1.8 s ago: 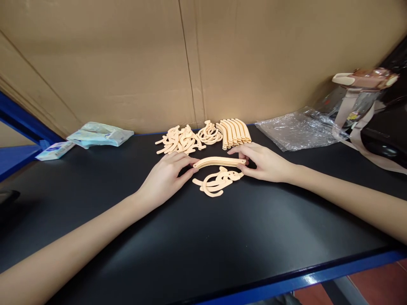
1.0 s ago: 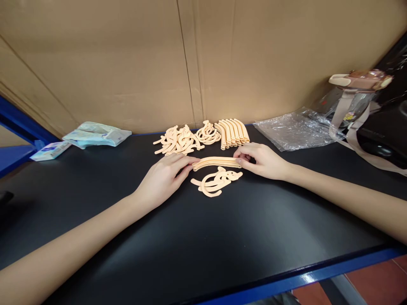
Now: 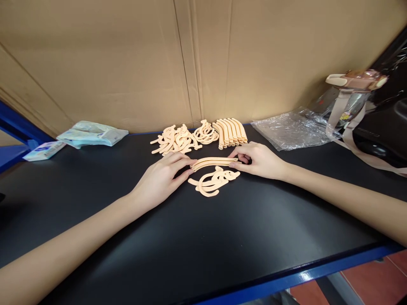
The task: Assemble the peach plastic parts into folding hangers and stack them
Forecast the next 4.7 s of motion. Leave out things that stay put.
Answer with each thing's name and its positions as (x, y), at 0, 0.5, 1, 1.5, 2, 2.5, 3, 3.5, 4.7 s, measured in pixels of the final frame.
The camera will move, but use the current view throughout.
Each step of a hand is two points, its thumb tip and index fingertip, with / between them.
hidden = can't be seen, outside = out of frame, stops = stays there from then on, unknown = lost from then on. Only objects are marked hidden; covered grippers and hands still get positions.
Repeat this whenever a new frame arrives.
peach hanger hook: (203, 180) (203, 180) (203, 180) (203, 180) (203, 180) (203, 180) (211, 181) (217, 178) (225, 129)
left hand: (193, 170)/(196, 163) (193, 171)/(196, 166) (193, 170)/(195, 166) (193, 170)/(195, 166) (188, 168)/(195, 164) (205, 200)/(209, 186) (202, 194)/(206, 191) (192, 184)/(208, 180) (196, 173)/(197, 170)
right hand: (229, 164)/(231, 162) (229, 164)/(231, 163) (229, 164)/(231, 162) (229, 164)/(230, 161) (230, 158)/(230, 157) (230, 175)/(233, 176) (229, 180)/(231, 179) (224, 184)/(219, 179) (237, 151)/(227, 146)

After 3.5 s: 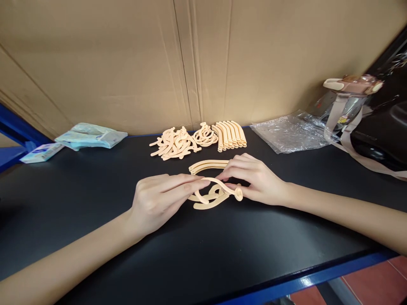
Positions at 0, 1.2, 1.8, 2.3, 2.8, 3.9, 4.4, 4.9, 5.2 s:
curved peach hanger arm: (212, 166) (217, 167) (219, 174) (190, 172) (169, 189) (187, 178) (195, 180) (192, 178) (190, 179)
peach hanger hook: (216, 181) (224, 132) (219, 144) (217, 148) (222, 157) (237, 163) (233, 166) stops
left hand: (191, 187)/(207, 184) (195, 176)/(196, 173) (195, 176)/(193, 175) (181, 156)/(187, 158) (188, 163)/(191, 167) (199, 184)/(207, 177) (203, 191)/(211, 190) (203, 192)/(214, 189) (201, 191)/(214, 188)
right hand: (223, 187)/(218, 182) (236, 154)/(226, 149) (232, 152)/(223, 153) (233, 152)/(222, 157) (237, 155)/(228, 164) (228, 178)/(220, 158) (229, 182)/(218, 167) (226, 183)/(213, 168) (226, 184)/(213, 170)

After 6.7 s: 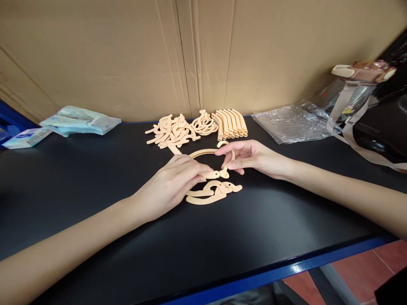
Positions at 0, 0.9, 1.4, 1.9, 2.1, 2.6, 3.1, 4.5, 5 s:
curved peach hanger arm: (191, 167) (186, 168) (191, 168) (190, 167) (190, 168) (191, 167) (193, 168) (180, 174) (167, 170)
peach hanger hook: (233, 153) (232, 161) (233, 154) (231, 155) (232, 156) (230, 154) (230, 152) (222, 143) (197, 131)
left hand: (200, 179)/(212, 175) (203, 182)/(214, 176) (203, 178)/(211, 174) (204, 178)/(212, 177) (205, 180)/(214, 177) (207, 178)/(215, 176) (207, 177)/(213, 176) (198, 173)/(205, 164) (187, 161)/(189, 150)
right hand: (227, 168)/(214, 156) (224, 176)/(212, 163) (228, 166)/(216, 154) (226, 170)/(214, 157) (225, 173)/(214, 160) (227, 169)/(218, 159) (226, 168)/(219, 159) (231, 148)/(226, 136) (227, 156)/(225, 155)

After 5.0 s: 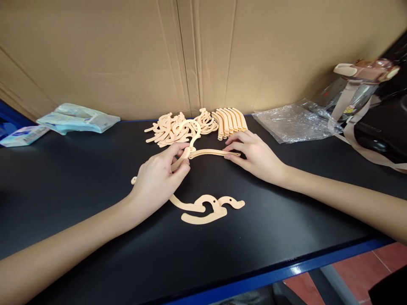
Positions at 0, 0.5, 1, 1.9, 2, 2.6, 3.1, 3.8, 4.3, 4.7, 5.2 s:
curved peach hanger arm: (167, 169) (165, 170) (164, 170) (167, 170) (167, 170) (165, 172) (162, 169) (188, 162) (197, 162) (202, 162) (205, 169)
curved peach hanger arm: (214, 152) (219, 159) (222, 161) (223, 163) (223, 163) (224, 166) (223, 164) (232, 146) (237, 157) (247, 144) (245, 140)
peach hanger hook: (197, 130) (200, 135) (204, 142) (209, 146) (209, 147) (205, 149) (206, 142) (206, 123) (230, 109) (230, 110) (214, 142)
left hand: (187, 160)/(189, 149) (186, 160)/(188, 158) (192, 156)/(190, 163) (202, 174)/(189, 175) (202, 174)/(189, 175) (199, 172)/(187, 173) (197, 168)/(189, 172) (190, 164)/(194, 157) (195, 166)/(204, 153) (195, 169)/(205, 157) (190, 170)/(203, 167)
right hand: (227, 155)/(225, 154) (231, 158)/(240, 157) (223, 161)/(227, 162) (222, 167)/(225, 163) (222, 167)/(225, 163) (223, 166)/(226, 166) (222, 166)/(226, 165) (231, 138)/(241, 152) (225, 160)/(236, 161) (233, 150)/(234, 148) (241, 153)/(230, 161)

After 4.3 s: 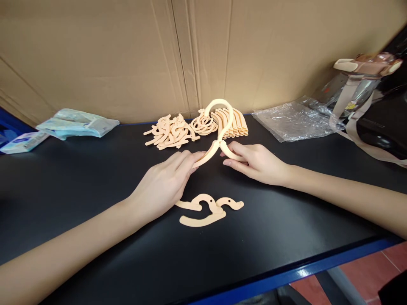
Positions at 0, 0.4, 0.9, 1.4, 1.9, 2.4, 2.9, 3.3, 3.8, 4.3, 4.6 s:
curved peach hanger arm: (197, 164) (201, 164) (205, 171) (210, 180) (211, 178) (215, 176) (218, 177) (218, 177) (224, 178) (225, 178) (226, 182)
curved peach hanger arm: (237, 158) (247, 144) (244, 140) (234, 144) (215, 151) (219, 155) (222, 154) (222, 154) (224, 155) (229, 154) (229, 152)
peach hanger hook: (228, 109) (229, 110) (213, 143) (219, 151) (212, 155) (219, 158) (222, 159) (222, 159) (224, 160) (225, 158) (225, 157)
flat wavy peach hanger extension: (194, 204) (194, 204) (194, 204) (194, 204) (194, 204) (194, 204) (194, 204) (194, 198) (182, 170) (182, 178) (181, 184)
left hand: (194, 169)/(203, 155) (195, 171)/(205, 159) (190, 172)/(203, 169) (195, 177)/(209, 176) (200, 179)/(211, 174) (202, 179)/(211, 174) (200, 200)/(211, 199) (206, 198)/(210, 195) (195, 165)/(180, 176) (197, 170)/(181, 186) (212, 191)/(183, 189)
right hand: (225, 162)/(236, 162) (233, 151)/(234, 149) (241, 154)/(230, 162) (234, 149)/(226, 140) (225, 165)/(220, 157) (236, 154)/(224, 156) (224, 180)/(225, 172) (226, 178)/(225, 178) (227, 180)/(229, 181) (227, 184)/(230, 183) (229, 191)/(231, 187)

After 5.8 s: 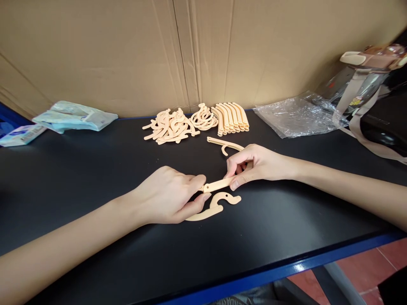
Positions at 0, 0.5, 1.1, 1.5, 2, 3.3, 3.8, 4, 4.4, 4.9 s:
curved peach hanger arm: (226, 182) (225, 183) (224, 188) (224, 187) (224, 188) (225, 188) (224, 188) (224, 188) (225, 188) (228, 192)
flat wavy peach hanger extension: (181, 190) (176, 189) (176, 193) (177, 193) (177, 193) (178, 191) (177, 193) (174, 193) (173, 194) (182, 187)
left hand: (205, 193)/(190, 199) (204, 191)/(189, 196) (210, 199)/(191, 196) (210, 198)/(189, 197) (210, 198)/(190, 197) (210, 198)/(187, 199) (210, 198)/(190, 200) (210, 199)/(191, 198) (210, 196)/(189, 199) (195, 202)/(198, 206)
right hand: (229, 190)/(229, 186) (228, 190)/(230, 187) (228, 198)/(229, 193) (228, 198)/(229, 192) (228, 198)/(229, 192) (229, 199)/(230, 192) (229, 198)/(229, 192) (228, 199)/(230, 192) (228, 199)/(230, 192) (232, 202)/(226, 188)

